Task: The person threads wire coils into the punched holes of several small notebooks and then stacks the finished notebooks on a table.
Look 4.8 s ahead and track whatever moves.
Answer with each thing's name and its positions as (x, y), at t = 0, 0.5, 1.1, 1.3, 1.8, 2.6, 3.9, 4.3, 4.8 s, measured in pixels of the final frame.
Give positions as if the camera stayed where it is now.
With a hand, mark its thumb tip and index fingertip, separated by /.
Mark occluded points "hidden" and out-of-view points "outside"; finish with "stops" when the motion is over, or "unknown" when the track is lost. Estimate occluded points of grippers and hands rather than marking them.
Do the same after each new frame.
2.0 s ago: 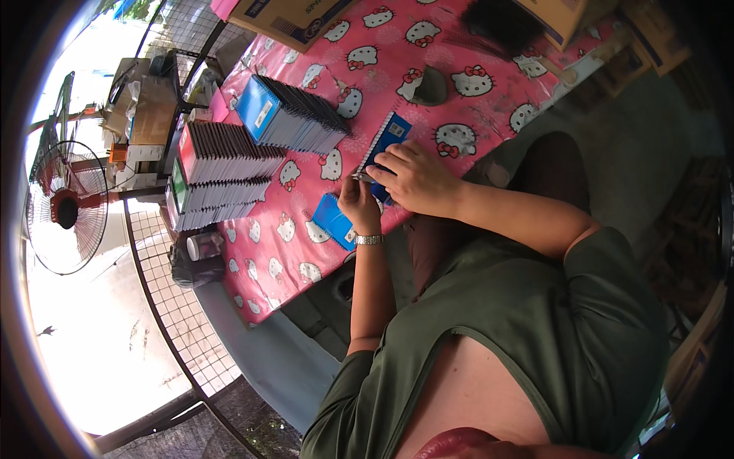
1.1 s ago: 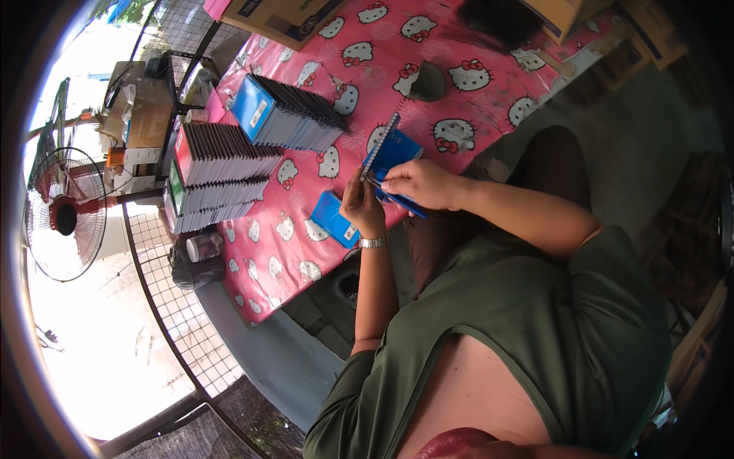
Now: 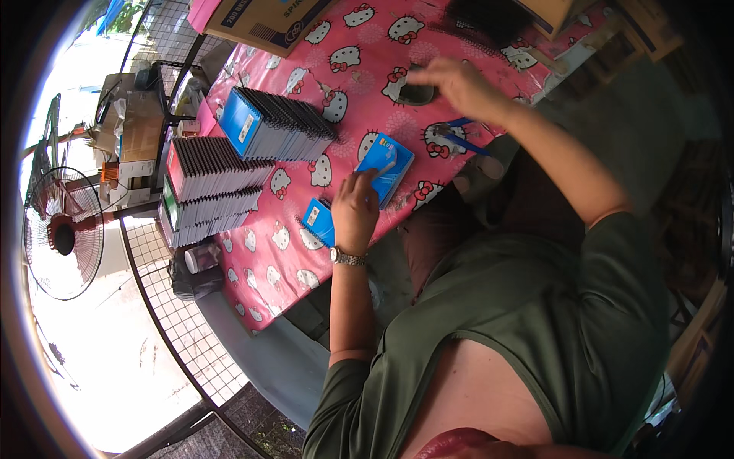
blue-handled pliers: (461, 134) (461, 134) (461, 134) (461, 134) (461, 134) hidden (413, 181) (346, 210) (407, 186)
dark green rubber piece: (417, 88) (417, 88) (417, 88) (411, 92) (397, 161) (370, 167) (426, 88) stops
small blue notebook: (384, 166) (381, 173) (382, 172) (381, 177) (376, 187) (378, 181) (371, 165) (370, 157) (335, 198)
black wire coil: hidden (383, 164) (384, 169) (383, 175) (384, 181) (381, 174) (364, 154) (363, 151) (339, 189)
left hand: (371, 188)/(375, 173) (374, 170)/(366, 164) (387, 173)/(380, 162) (387, 175)/(380, 165) (385, 184)/(373, 171) (364, 182)/(354, 171) (350, 176)/(338, 168) (348, 181)/(343, 172) (320, 206)/(318, 196)
right hand: (434, 86)/(412, 79) (403, 152)/(391, 151) (394, 164)/(383, 148) (412, 107)/(407, 82) (415, 176)/(391, 167) (391, 174)/(365, 168) (429, 183)/(419, 152) (382, 207)/(365, 179) (425, 191)/(407, 162)

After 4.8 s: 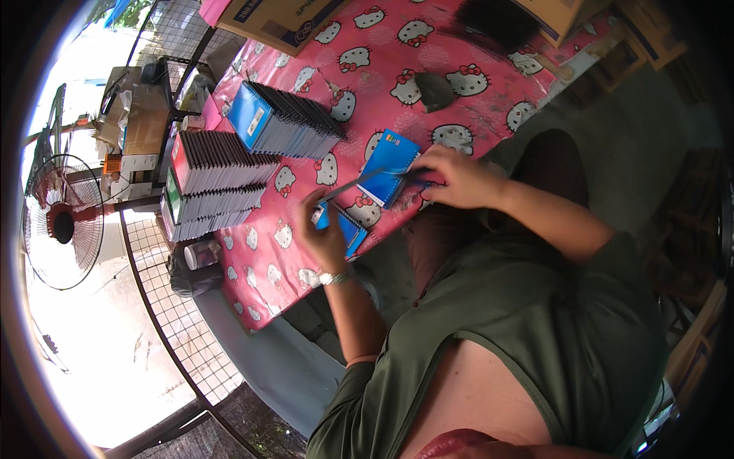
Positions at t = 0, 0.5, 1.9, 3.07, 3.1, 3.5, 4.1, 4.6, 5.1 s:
blue-handled pliers: (422, 177) (487, 133) (487, 133) (487, 133) (487, 133) (487, 133) (487, 133) (487, 133) (397, 188)
dark green rubber piece: (435, 91) (435, 91) (435, 91) (405, 128) (399, 145) (393, 154) (382, 157) (431, 87) (444, 77)
small blue notebook: (342, 195) (329, 224) stops
small blue notebook: (388, 166) (401, 155) (397, 165) (391, 177) (392, 178) (389, 179) (388, 180) (387, 168) (384, 155)
black wire coil: (346, 186) (340, 209) (340, 209) (340, 209) (340, 209) hidden hidden hidden hidden
black wire coil: hidden (481, 45) (397, 163) (390, 175) (391, 174) (391, 173) (392, 175) (387, 162) (373, 147)
left hand: (326, 203)/(324, 193) (404, 173)/(398, 159) (389, 172)/(388, 160) (390, 180)/(378, 168) (389, 181)/(377, 169) (379, 183)/(369, 173) (379, 183)/(368, 174) (373, 173)/(365, 166) (367, 177)/(365, 170)
right hand: (431, 191)/(415, 162) (482, 47)/(481, 39) (415, 152)/(403, 151) (424, 143)/(402, 133) (417, 157)/(392, 150) (409, 165)/(392, 157) (400, 161)/(378, 164) (433, 102)/(422, 72) (409, 198)/(395, 169)

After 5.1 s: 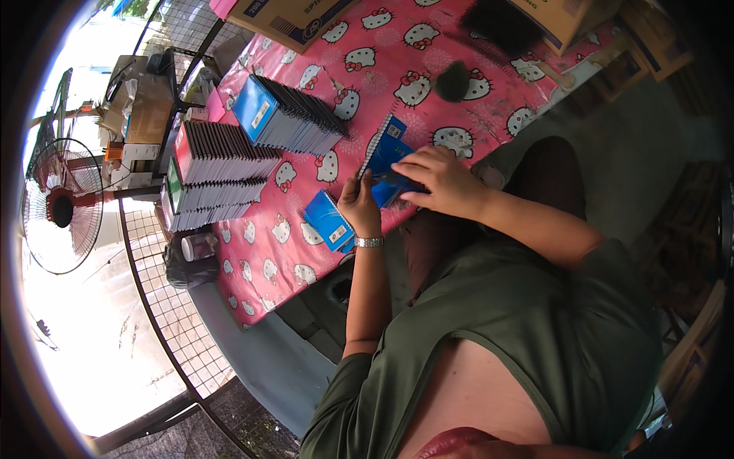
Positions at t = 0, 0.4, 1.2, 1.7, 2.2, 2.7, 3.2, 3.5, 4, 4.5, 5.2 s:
blue-handled pliers: (400, 180) (398, 200) (479, 132) (479, 132) (479, 132) (479, 132) (479, 132) (479, 132) (479, 132) hidden hidden
dark green rubber piece: (453, 81) (453, 81) (453, 81) (453, 81) (453, 81) (453, 81) (437, 88) (411, 146) (393, 157) (394, 143) (369, 168)
small blue notebook: (387, 153) (382, 156) (328, 220) stops
small blue notebook: hidden (404, 159) (391, 164) (393, 164) (389, 170) (390, 166) (396, 166) (397, 173) (388, 176) stops
black wire coil: (376, 145) (375, 151) (338, 211) (338, 211) (338, 211) (338, 211) hidden hidden hidden hidden hidden
black wire coil: hidden hidden hidden (424, 82) (397, 168) (398, 165) (394, 165) (401, 171) (393, 172) stops
left hand: (368, 175)/(366, 168) (364, 181)/(362, 174) (405, 184)/(399, 170) (383, 170)/(379, 159) (390, 178)/(384, 169) (397, 173)/(390, 161) (386, 175)/(376, 162) (400, 174)/(387, 164) (373, 181)/(366, 171) stops
right hand: (409, 197)/(397, 168) (391, 199)/(384, 188) (484, 46)/(489, 41) (431, 91)/(416, 83) (414, 158)/(407, 156) (412, 159)/(403, 146) (439, 105)/(432, 92) (419, 154)/(397, 151) (410, 166)/(385, 165) (399, 163)/(379, 161) (383, 166)/(367, 171)

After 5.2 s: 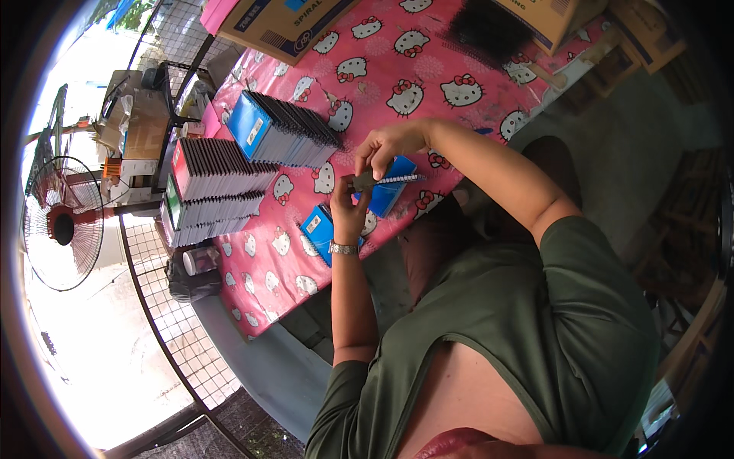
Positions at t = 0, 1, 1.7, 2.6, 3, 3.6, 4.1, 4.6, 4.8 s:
blue-handled pliers: hidden (396, 198) (472, 131) stops
dark green rubber piece: (365, 180) (415, 94) (415, 94) (415, 94) (415, 94) (415, 94) (404, 94) (407, 165) (405, 164)
small blue notebook: (385, 184) (386, 161) (331, 240) (327, 233) stops
small blue notebook: hidden (392, 180) (392, 180) (399, 170) (399, 170) (405, 167) (415, 166) (406, 177) (401, 180)
black wire coil: (389, 179) (377, 155) (336, 228) (336, 220) stops
black wire coil: hidden hidden hidden (390, 161) (394, 162) (398, 163) (396, 165) (399, 179) (397, 176)
left hand: (369, 186)/(361, 178) (369, 188)/(364, 179) (309, 215)/(311, 208) (376, 173)/(374, 163) (385, 170)/(380, 163) (394, 168)/(387, 156) (387, 171)/(382, 161) (398, 182)/(385, 168) (402, 180)/(386, 167)
right hand: (379, 178)/(364, 183) (399, 217)/(392, 195) (457, 55)/(456, 43) (401, 155)/(391, 150) (406, 159)/(393, 155) (407, 165)/(396, 150) (403, 100)/(406, 82) (413, 175)/(392, 167) (414, 176)/(390, 170)

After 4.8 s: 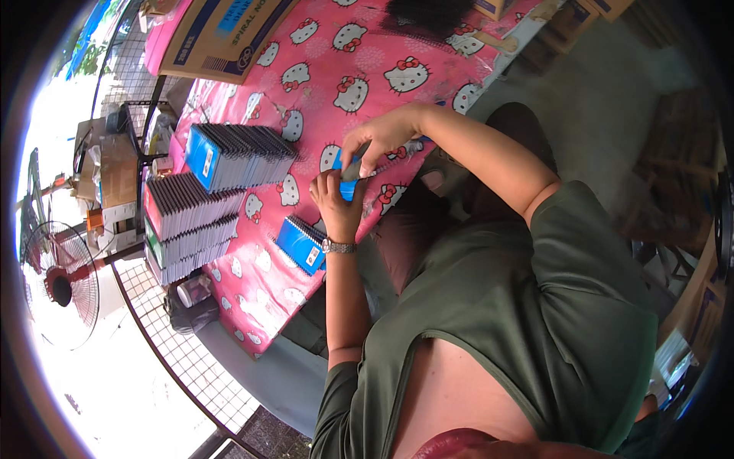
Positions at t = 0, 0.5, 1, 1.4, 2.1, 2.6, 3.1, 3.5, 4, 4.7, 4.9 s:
blue-handled pliers: (428, 115) (428, 115) (428, 115) (428, 115) (356, 191) (413, 139) (429, 123) stops
dark green rubber piece: (352, 169) (337, 170) (342, 165) (369, 103) stops
small blue notebook: (347, 187) (346, 187) (348, 183) (346, 164) (339, 163) (289, 248) (297, 249) stops
black wire coil: (354, 179) (352, 178) (355, 175) (337, 158) (333, 158) (302, 236) stops
black wire coil: hidden hidden hidden hidden hidden hidden hidden (361, 126) (350, 176) stops
left hand: (362, 181)/(343, 171) (342, 186)/(329, 179) (347, 184)/(335, 173) (330, 178)/(322, 172) (332, 188)/(325, 182) (293, 270)/(290, 272) (364, 195)/(352, 185) (337, 194)/(334, 183) (344, 185)/(336, 181) (347, 189)/(341, 184) (348, 189)/(342, 184)
right hand: (367, 177)/(345, 174) (355, 174)/(332, 171) (362, 176)/(343, 167) (372, 105)/(363, 76) (363, 205)/(354, 184) (423, 147)/(411, 128) (410, 38)/(407, 31) (373, 134)/(356, 127) (367, 165)/(359, 165) stops

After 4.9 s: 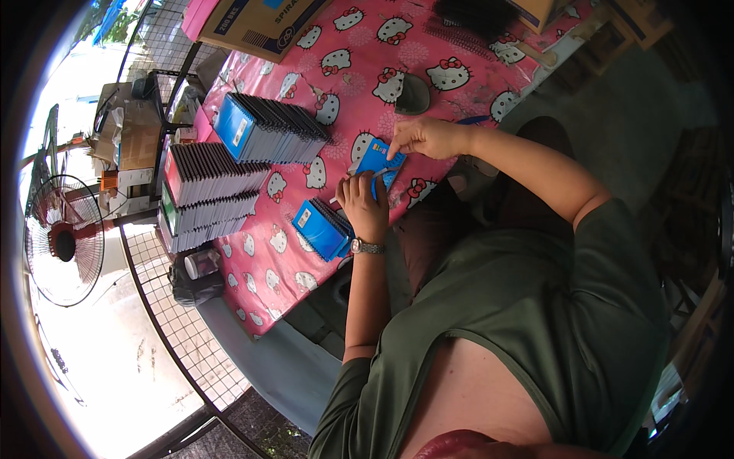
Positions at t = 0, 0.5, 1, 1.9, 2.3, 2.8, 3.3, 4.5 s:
dark green rubber piece: (412, 94) (412, 94) (412, 94) (412, 94) (391, 128) (383, 168) (377, 157) (388, 85)
small blue notebook: (378, 171) (376, 173) (375, 170) (375, 173) (374, 183) (369, 184) (375, 183) (374, 170)
black wire coil: (384, 168) (382, 170) (388, 169) (386, 174) (375, 180) (369, 179) (380, 178) (375, 163)
left hand: (377, 177)/(371, 171) (377, 179)/(370, 172) (382, 172)/(376, 164) (386, 178)/(377, 167) (374, 185)/(363, 175) (365, 185)/(354, 176) (366, 185)/(358, 177) (360, 178)/(349, 172)
right hand: (404, 155)/(392, 159) (403, 157)/(387, 162) (406, 160)/(395, 161) (397, 172)/(384, 157) (405, 145)/(387, 135) (399, 168)/(378, 167) (391, 172)/(374, 168) (395, 107)/(389, 98)

